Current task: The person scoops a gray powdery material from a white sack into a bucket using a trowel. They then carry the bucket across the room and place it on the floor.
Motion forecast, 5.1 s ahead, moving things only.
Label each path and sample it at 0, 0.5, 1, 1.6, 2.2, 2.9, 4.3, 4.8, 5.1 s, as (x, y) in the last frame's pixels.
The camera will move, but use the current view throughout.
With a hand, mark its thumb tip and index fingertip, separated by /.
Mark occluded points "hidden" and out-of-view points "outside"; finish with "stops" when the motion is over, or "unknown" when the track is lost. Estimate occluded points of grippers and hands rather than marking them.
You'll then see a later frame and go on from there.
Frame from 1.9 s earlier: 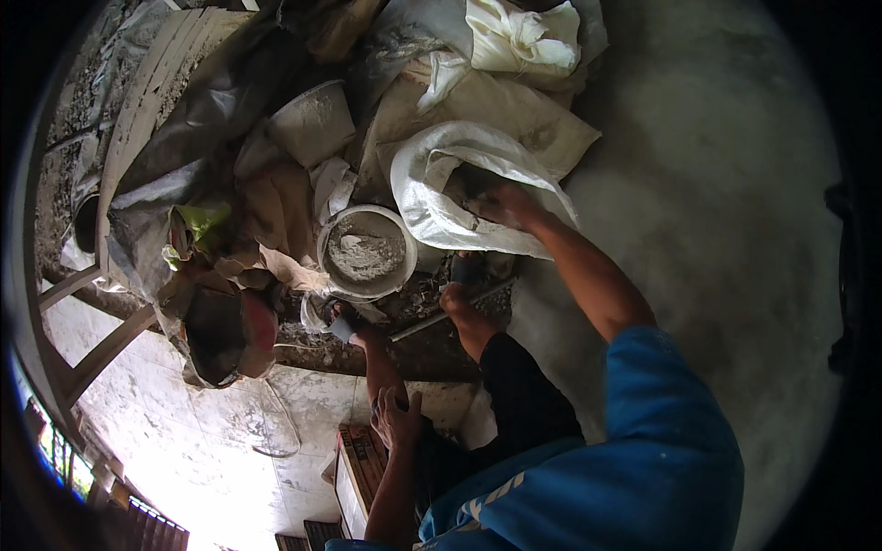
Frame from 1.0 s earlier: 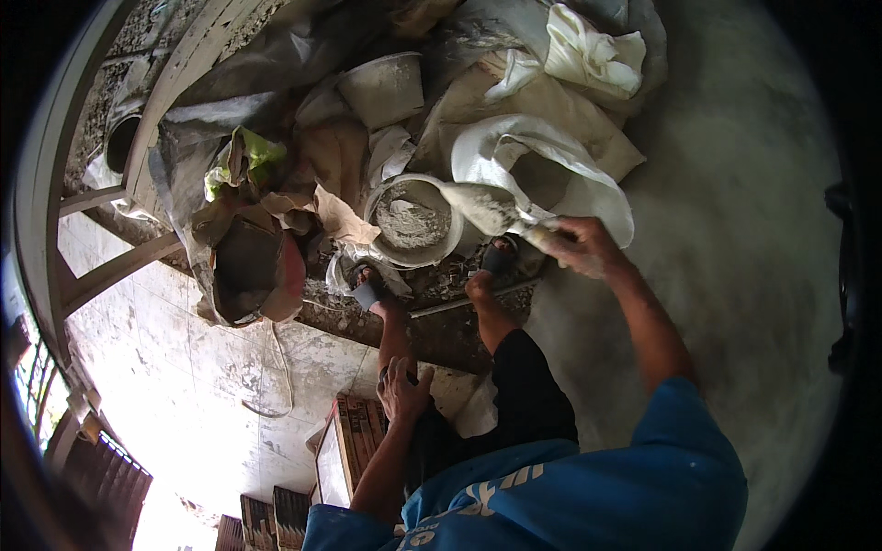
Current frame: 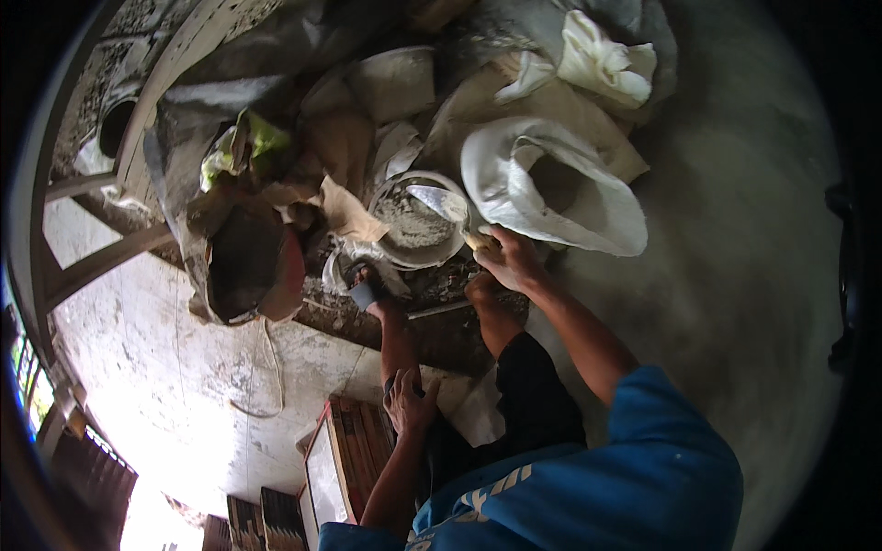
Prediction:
small gray bucket with wire handle: (418, 219) (418, 219) (418, 218) (437, 235) (396, 364) (270, 428) (268, 526) (251, 511) (249, 502)
metal trowel with wooden handle: (452, 215) (534, 258) (544, 274) (557, 276) (461, 318) (414, 345) (40, 143) (101, 63) (99, 79)
left hand: (437, 383)/(408, 371) (389, 277)/(372, 277) (394, 252)/(392, 255) (426, 243)/(436, 258) (413, 344)/(417, 355) (278, 401)/(301, 397) (262, 511)/(273, 506) (260, 501)/(266, 497) (257, 494)/(263, 489)
right hand: (477, 256)/(483, 231) (555, 308)/(560, 281) (563, 325)/(570, 304) (571, 333)/(577, 308) (475, 351)/(468, 322) (467, 399)/(455, 354) (65, 154)/(72, 122) (115, 89)/(119, 60) (113, 110)/(126, 73)

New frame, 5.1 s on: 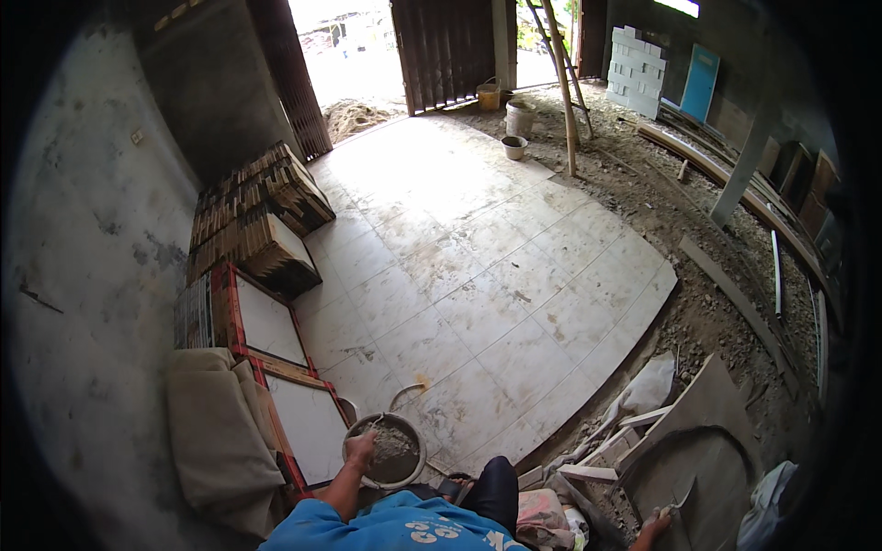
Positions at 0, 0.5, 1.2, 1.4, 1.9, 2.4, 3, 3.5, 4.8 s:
small gray bucket with wire handle: (386, 450) (399, 431) (410, 366) (413, 337) (415, 266) (412, 218) (406, 172) (417, 142) (497, 81)
left hand: (375, 432)/(376, 442) (378, 412)/(378, 420) (389, 356)/(392, 365) (392, 330)/(396, 339) (393, 263)/(398, 268) (396, 216)/(402, 221) (392, 169)/(396, 172) (402, 136)/(406, 138) (497, 76)/(500, 82)
right hand: (657, 507)/(666, 514) (677, 527)/(680, 528) (656, 290)/(657, 291) (613, 304)/(617, 312) (607, 250)/(616, 258) (526, 151)/(528, 154) (540, 169)/(542, 173) (509, 120)/(512, 124) (498, 80)/(499, 82)

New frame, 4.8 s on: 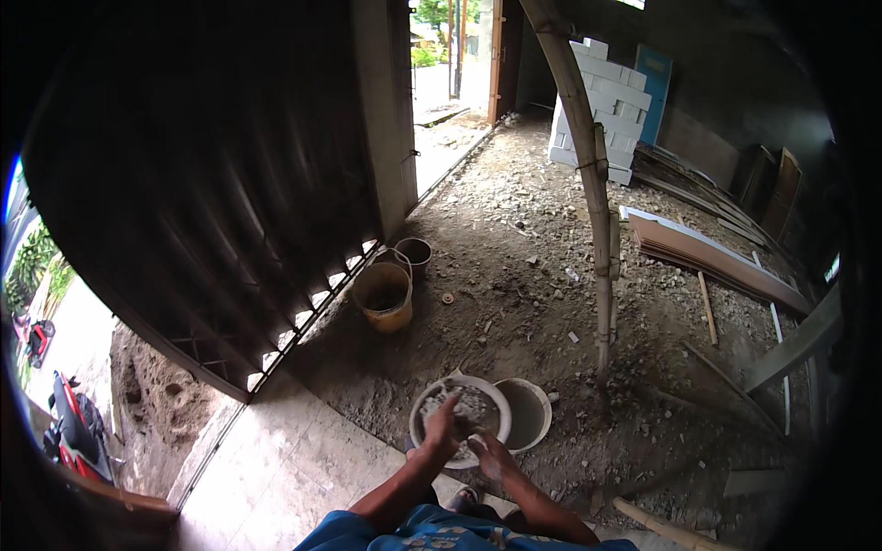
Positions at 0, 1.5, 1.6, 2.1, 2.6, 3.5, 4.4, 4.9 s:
small gray bucket with wire handle: (460, 420) (515, 413) (513, 417) (514, 419) (514, 421) (510, 422) (514, 414) (514, 410)
left hand: (451, 396)/(462, 404) (447, 440)/(443, 449) (443, 443)/(438, 449) (425, 433)/(421, 440) (432, 432)/(428, 438) (457, 433)/(454, 429) (477, 447)/(475, 425) (480, 450)/(477, 428)
right hand: (470, 443)/(471, 432) (525, 415)/(524, 427) (522, 421)/(520, 433) (512, 416)/(513, 431) (507, 418)/(508, 433) (506, 422)/(506, 436) (517, 417)/(518, 432) (505, 414)/(507, 426)

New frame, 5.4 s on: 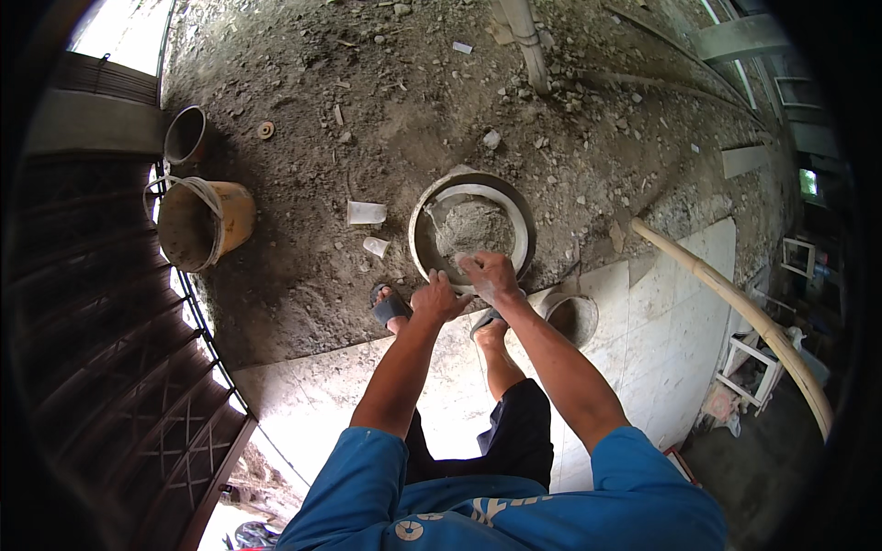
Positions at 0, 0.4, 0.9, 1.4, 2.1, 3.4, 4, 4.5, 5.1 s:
right hand: (459, 260)/(473, 268) (454, 260)/(470, 273) (452, 262)/(468, 272) (450, 264)/(465, 274) (456, 262)/(469, 273) (497, 215)/(506, 223) (489, 211)/(496, 224) (462, 238)/(473, 250) (462, 240)/(473, 252)

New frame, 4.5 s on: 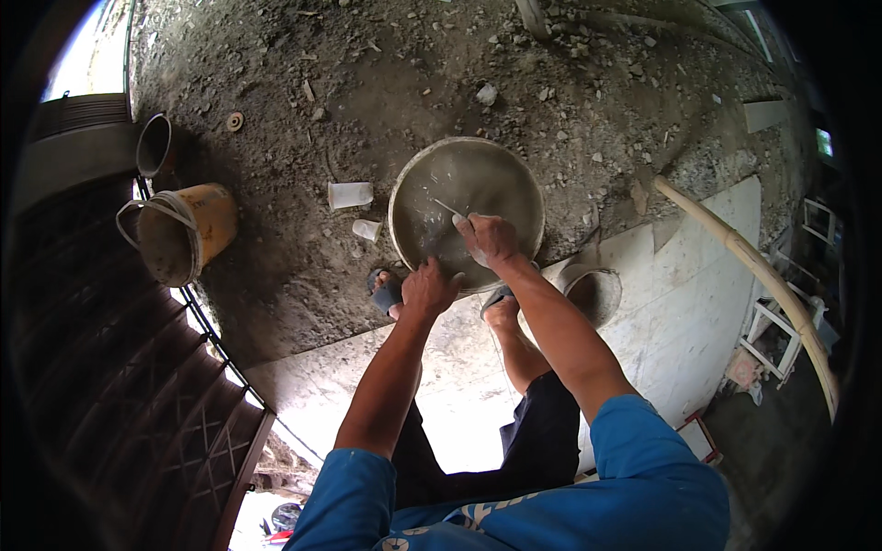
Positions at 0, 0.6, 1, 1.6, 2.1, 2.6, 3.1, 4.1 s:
left hand: (461, 278)/(433, 265) (458, 279)/(435, 261) (458, 287)/(440, 268) (449, 235)/(446, 229) (447, 212)/(426, 219) (191, 317)/(206, 335) (280, 461)/(290, 469) (273, 478)/(256, 455)
right hand: (456, 218)/(472, 230) (457, 220)/(473, 231) (442, 257)/(453, 251) (482, 216)/(480, 211) (497, 202)/(505, 208) (655, 305)/(656, 311) (647, 399)/(641, 401) (637, 446)/(656, 435)

